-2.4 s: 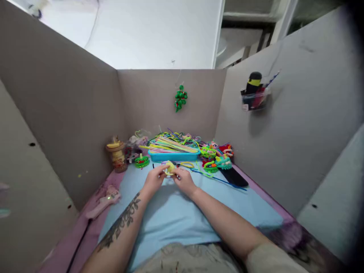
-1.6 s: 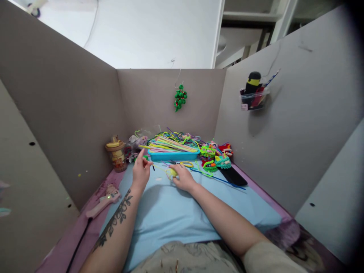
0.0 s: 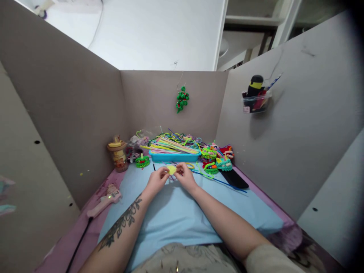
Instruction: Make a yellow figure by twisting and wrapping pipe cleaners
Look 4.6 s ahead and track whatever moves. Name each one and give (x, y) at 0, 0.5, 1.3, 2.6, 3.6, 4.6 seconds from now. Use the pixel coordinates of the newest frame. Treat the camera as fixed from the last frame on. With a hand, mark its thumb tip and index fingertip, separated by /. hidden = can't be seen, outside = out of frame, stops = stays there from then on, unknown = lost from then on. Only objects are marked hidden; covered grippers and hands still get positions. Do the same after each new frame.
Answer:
yellow and lilac pipe cleaner figure: (172, 171) (168, 174) (170, 175) (163, 170) (169, 172) (171, 174)
right hand: (176, 173)/(177, 168) (174, 176)/(171, 173) (172, 176)/(170, 175) (175, 176)/(170, 177) (174, 174)/(171, 175) (174, 176)/(172, 179)

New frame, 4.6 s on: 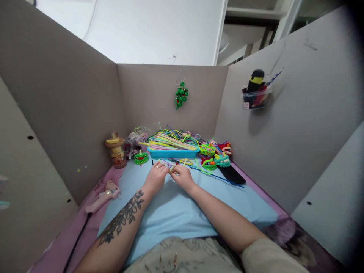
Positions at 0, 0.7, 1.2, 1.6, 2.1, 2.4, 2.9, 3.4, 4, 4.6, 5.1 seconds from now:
yellow and lilac pipe cleaner figure: (169, 170) (168, 169) (164, 162) (169, 169) (171, 169) (171, 169) (171, 169) (171, 170) (170, 171) (166, 164) (168, 168)
left hand: (166, 172)/(169, 175) (166, 171)/(169, 168) (162, 167)/(161, 163) (167, 170)/(167, 169) (169, 172)/(168, 168) (169, 173)/(167, 169) (170, 172)/(167, 170) (170, 173)/(166, 171) (170, 176)/(168, 172) (165, 166)/(159, 160) (168, 172)/(166, 166)
right hand: (172, 172)/(170, 175) (171, 171)/(169, 169) (170, 173)/(169, 172) (172, 171)/(170, 170) (172, 172)/(170, 172) (173, 173)/(170, 175) (172, 173)/(169, 173) (171, 173)/(169, 173) (172, 171)/(170, 173) (174, 168)/(172, 167) (171, 172)/(170, 173)

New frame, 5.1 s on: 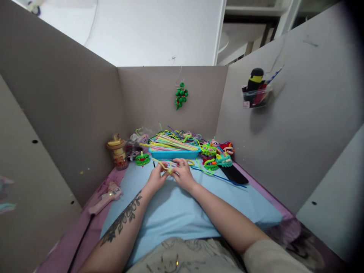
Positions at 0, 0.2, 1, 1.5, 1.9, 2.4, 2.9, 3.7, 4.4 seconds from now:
yellow and lilac pipe cleaner figure: (169, 169) (169, 169) (171, 170) (172, 176) (172, 178) (172, 178) (172, 170) (170, 167) (172, 170)
left hand: (169, 173)/(167, 167) (168, 174)/(168, 171) (168, 173)/(170, 171) (170, 176)/(172, 179) (171, 178)/(171, 182) (171, 177)/(174, 180) (167, 173)/(172, 169) (167, 172)/(168, 165) (169, 174)/(168, 171)
right hand: (172, 173)/(171, 174) (172, 173)/(172, 174) (175, 171)/(173, 171) (173, 173)/(170, 174) (173, 174)/(171, 176) (174, 173)/(172, 175) (177, 168)/(174, 170) (176, 169)/(174, 167) (173, 174)/(172, 173)

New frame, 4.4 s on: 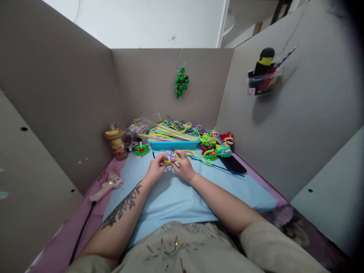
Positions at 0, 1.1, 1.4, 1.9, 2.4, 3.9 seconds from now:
left hand: (168, 164)/(167, 161) (169, 161)/(168, 161) (169, 162)/(168, 161) (168, 162)/(169, 162) (165, 162)/(168, 160) (167, 161)/(168, 153)

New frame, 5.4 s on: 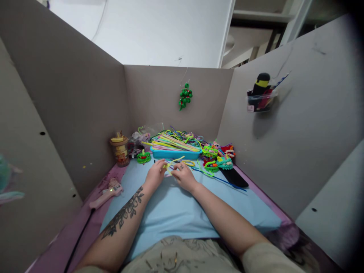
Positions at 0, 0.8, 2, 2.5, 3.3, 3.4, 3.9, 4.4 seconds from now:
yellow and lilac pipe cleaner figure: (168, 168) (171, 172) (173, 159) (173, 162) (166, 167) (168, 168) (171, 171) (170, 175)
left hand: (165, 168)/(168, 165) (169, 174)/(169, 177) (168, 169)/(170, 169) (166, 168)/(169, 168) (164, 169)/(163, 164) (165, 170)/(164, 166) (168, 174)/(172, 169) (168, 171)/(169, 173)
right hand: (174, 174)/(170, 175) (173, 174)/(172, 177) (177, 168)/(174, 167) (177, 167)/(177, 169) (183, 165)/(182, 158) (177, 169)/(175, 164) (174, 171)/(173, 172) (174, 171)/(172, 171)

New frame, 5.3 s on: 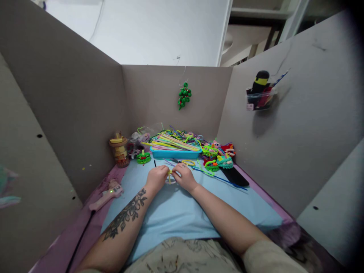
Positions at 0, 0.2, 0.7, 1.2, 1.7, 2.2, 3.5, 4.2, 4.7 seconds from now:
yellow and lilac pipe cleaner figure: (170, 176) (170, 176) (170, 174) (169, 169) (168, 169) (168, 172) (169, 166) (170, 165) (171, 162)
left hand: (166, 172)/(168, 173) (168, 172)/(168, 173) (167, 171)/(170, 170) (171, 175)/(170, 162) (167, 173)/(168, 163) (165, 175)/(167, 165) (166, 170)/(170, 163) (167, 169)/(167, 163) (169, 172)/(169, 173)

